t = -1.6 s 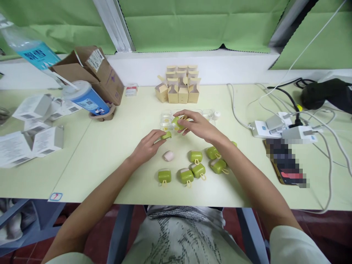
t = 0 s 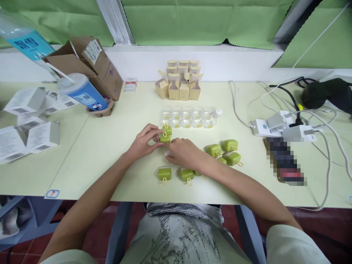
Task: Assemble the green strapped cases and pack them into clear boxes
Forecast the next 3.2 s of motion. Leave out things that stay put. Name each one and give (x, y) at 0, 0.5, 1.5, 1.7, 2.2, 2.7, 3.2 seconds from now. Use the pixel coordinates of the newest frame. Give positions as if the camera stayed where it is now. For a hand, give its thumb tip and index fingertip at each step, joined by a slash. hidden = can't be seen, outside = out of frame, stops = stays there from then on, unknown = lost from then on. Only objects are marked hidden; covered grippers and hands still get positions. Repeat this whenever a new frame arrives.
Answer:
small pale pink insert: (205, 128) (233, 108) (229, 113) (228, 115) hidden hidden hidden
green strapped case with pale insert: (164, 174) (164, 174) (164, 174) (165, 174) (191, 109) (192, 92) (190, 94)
left hand: (163, 142)/(165, 133) (162, 138)/(166, 132) (160, 139)/(162, 138) (164, 184)/(173, 170) (191, 119)/(189, 101) (193, 100)/(191, 90) (189, 103)/(193, 94)
right hand: (168, 156)/(165, 150) (233, 112)/(230, 102) (216, 117)/(211, 115) (197, 163)/(193, 164) (180, 120)/(183, 102) (187, 96)/(187, 79) (182, 96)/(183, 84)

